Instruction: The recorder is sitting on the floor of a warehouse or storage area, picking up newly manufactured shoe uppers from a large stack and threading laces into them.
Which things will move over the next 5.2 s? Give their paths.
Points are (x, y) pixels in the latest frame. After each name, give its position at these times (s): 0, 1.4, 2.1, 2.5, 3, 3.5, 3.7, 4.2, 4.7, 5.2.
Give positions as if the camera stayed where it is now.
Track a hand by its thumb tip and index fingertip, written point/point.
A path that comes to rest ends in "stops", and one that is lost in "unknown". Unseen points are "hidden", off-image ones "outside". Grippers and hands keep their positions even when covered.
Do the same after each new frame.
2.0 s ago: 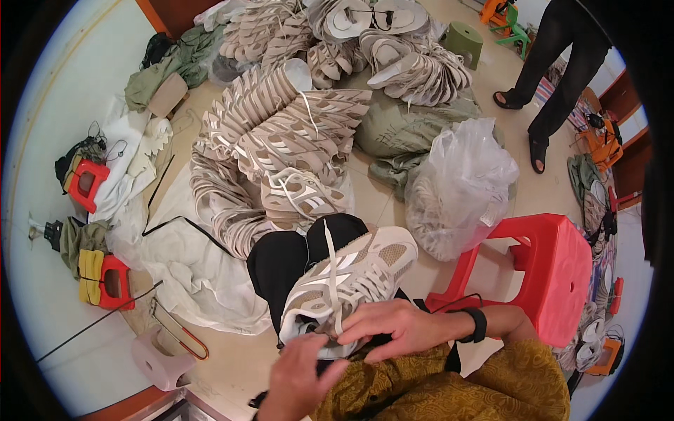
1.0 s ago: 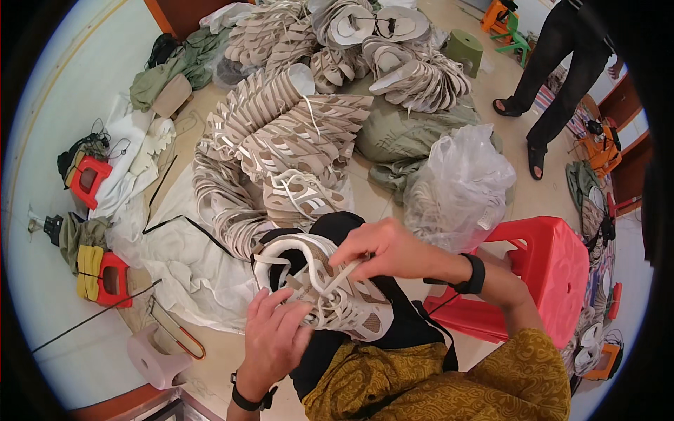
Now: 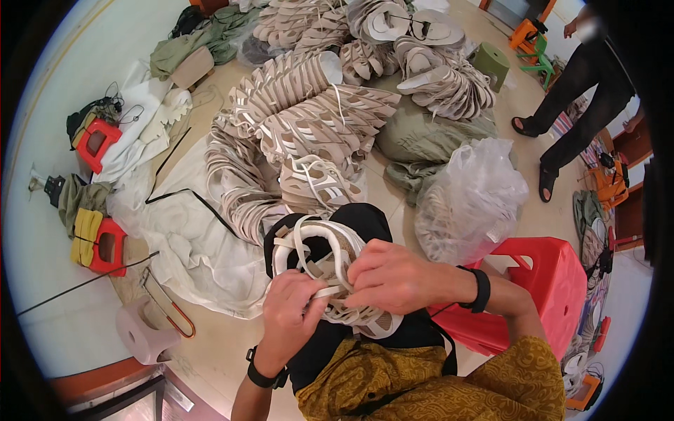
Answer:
beige and white shoe upper: (335, 276) (344, 266) (338, 257) (319, 245) (329, 260) (336, 255) (338, 259) (340, 260) (329, 258) (336, 264)
cream shoelace: (342, 303) (368, 302) (372, 209) (330, 254) (338, 279) (341, 276) (342, 306) (336, 296) (335, 301) (345, 299)
left hand: (323, 294)/(320, 284) (336, 260)/(319, 254) (307, 249)/(302, 255) (312, 247)/(306, 254) (316, 244)/(313, 246) (323, 239)/(322, 240) (315, 239)/(314, 240) (311, 242)/(316, 240) stops
right hand: (368, 302)/(349, 303) (423, 358)/(426, 349) (415, 228)/(417, 165) (329, 295)/(317, 286) (368, 320)/(355, 321) (355, 304)/(361, 301) (381, 359)/(390, 349) (358, 332)/(359, 324) (345, 291)/(350, 287) (377, 308)/(386, 303)

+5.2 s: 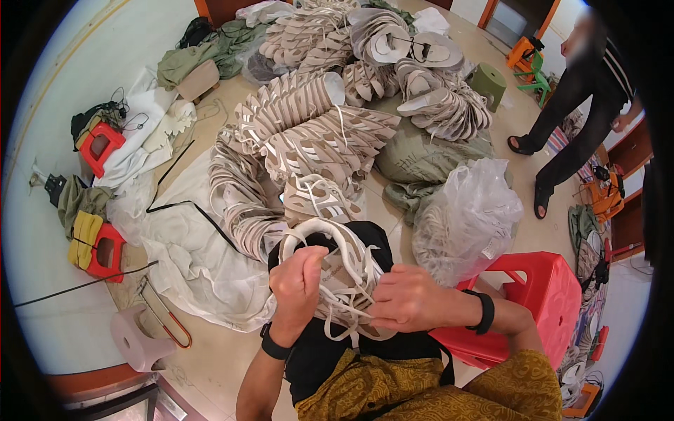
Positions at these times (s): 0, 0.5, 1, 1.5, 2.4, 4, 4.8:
beige and white shoe upper: (339, 278) (342, 276) (349, 279) (348, 286) (351, 292) (333, 303) (359, 290)
cream shoelace: (348, 310) (344, 307) (336, 318) (362, 307) (357, 318) (341, 314) (350, 261)
left hand: (313, 255)/(319, 252) (316, 254)/(324, 251) (322, 260)/(326, 257) (335, 318)/(335, 304) (324, 294)/(334, 286) (321, 273)/(318, 257) (340, 303)/(337, 293)
right hand: (378, 319)/(386, 314) (369, 324)/(366, 318) (337, 365)/(331, 357) (374, 275)/(365, 264) (327, 296)/(308, 268) (333, 292)/(332, 276) (333, 192)/(339, 185)

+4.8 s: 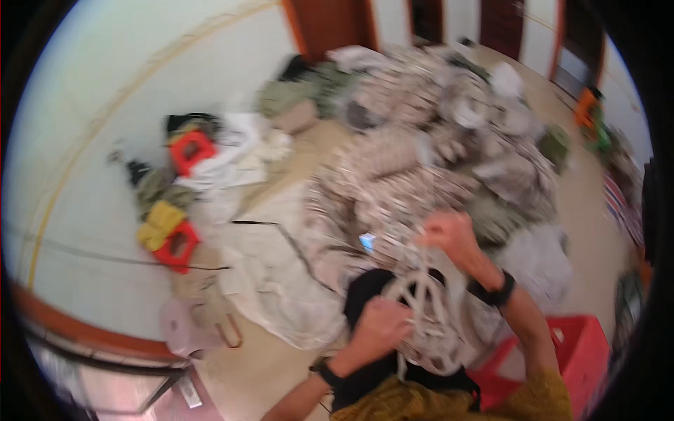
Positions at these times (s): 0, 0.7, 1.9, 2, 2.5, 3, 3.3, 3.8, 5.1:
beige and white shoe upper: (423, 321) (426, 315) (433, 312) (433, 312) (433, 315) (433, 317) (416, 307) (377, 338) (374, 315)
cream shoelace: (423, 295) (428, 327) (435, 325) (436, 327) (436, 328) (435, 334) (421, 318) (391, 353) (382, 328)
left hand: (405, 330)/(406, 320) (407, 304)/(407, 298) (412, 325)/(413, 311) (417, 330)/(420, 313) (433, 313)/(422, 308) (429, 301)/(414, 307) (420, 293)/(407, 299) (371, 321)/(361, 327) (368, 303)/(358, 305)
right hand: (421, 240)/(426, 235) (425, 304)/(420, 302) (446, 319)/(447, 307) (444, 321)/(446, 310) (441, 319)/(442, 307) (439, 331)/(440, 313) (425, 322)/(432, 283) (388, 348)/(372, 326) (400, 333)/(383, 314)

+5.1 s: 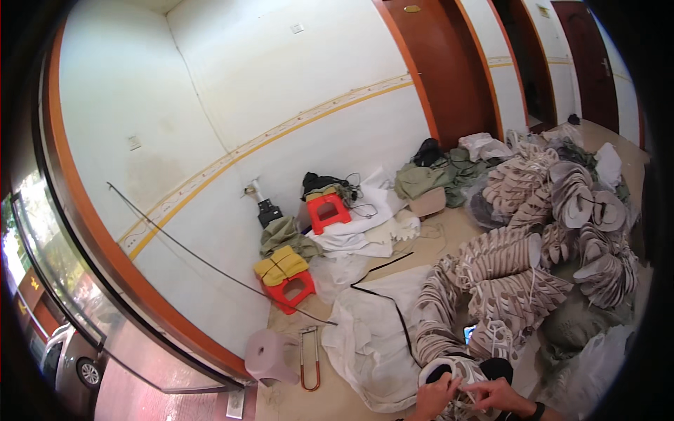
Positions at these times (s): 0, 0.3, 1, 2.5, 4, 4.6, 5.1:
beige and white shoe upper: (459, 392) (470, 395) (464, 385) (466, 391) (480, 383) stops
cream shoelace: (461, 402) (474, 408) hidden (488, 405) (487, 387) (480, 403) (487, 399)
left hand: (458, 381)/(449, 382) (464, 380)/(450, 385) (455, 380)/(448, 385) (456, 384)/(443, 391) (472, 371)/(467, 379) (466, 374)/(467, 372) (466, 372)/(468, 370)
right hand: (473, 409)/(467, 391) outside/(479, 417) (467, 389)/(466, 371) (531, 407)/(532, 395) (459, 413)/(465, 394) outside outside/(484, 415)

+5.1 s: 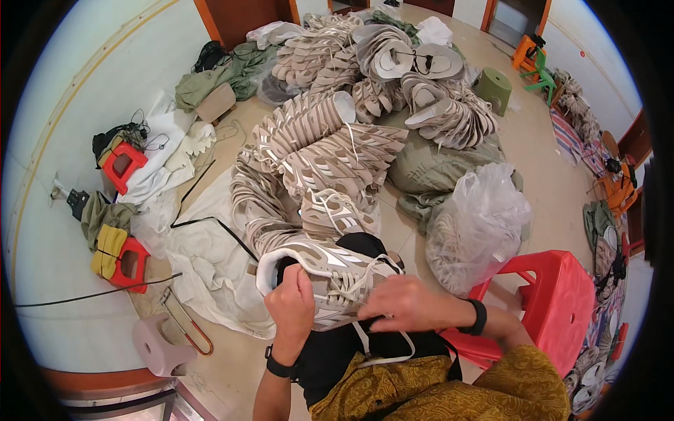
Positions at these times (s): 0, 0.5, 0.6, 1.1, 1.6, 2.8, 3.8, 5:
left hand: (302, 271)/(303, 267) (317, 278)/(313, 286) (320, 277)/(315, 287) (320, 272)/(316, 287) (320, 274)/(319, 287) (327, 269)/(323, 277) (331, 266)/(325, 276) (332, 267)/(328, 275)
right hand: (374, 325)/(364, 315) (341, 279)/(338, 271) (337, 278)/(335, 271) (340, 273)/(336, 270) (346, 276)/(338, 268) (350, 289)/(334, 259) (349, 287)/(331, 257) (343, 285)/(323, 253)

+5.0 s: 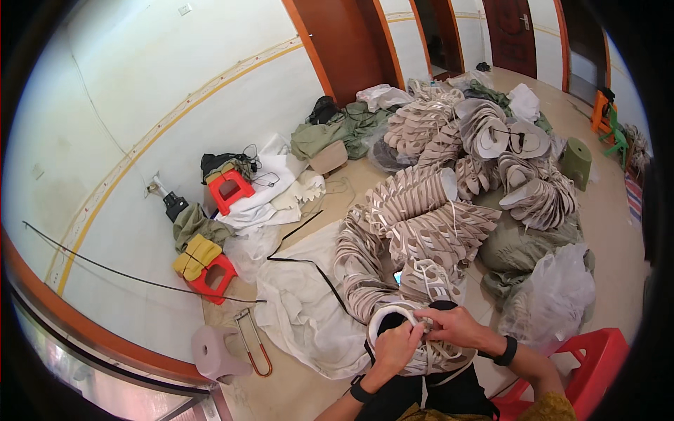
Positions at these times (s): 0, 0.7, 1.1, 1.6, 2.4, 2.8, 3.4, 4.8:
beige and white shoe upper: (421, 339) (427, 336) (422, 340) (424, 340) (444, 336) (418, 340) (415, 334) (419, 332)
cream shoelace: (436, 349) (443, 353) (440, 354) (438, 353) (469, 328) (484, 314) (431, 354) (438, 324)
left hand: (421, 324)/(415, 331) (424, 323)/(415, 332) (421, 325)/(414, 331) (418, 331)/(415, 328) (394, 321)/(387, 327) (402, 326)/(394, 336) (404, 330)/(402, 339) (409, 333)/(407, 334)
right hand: (426, 341)/(417, 312) (470, 381)/(460, 363) (425, 340)/(419, 310) (442, 349)/(430, 326) (515, 409)/(502, 405) (532, 299)/(537, 270) (432, 354)/(421, 346) (421, 354)/(423, 350)

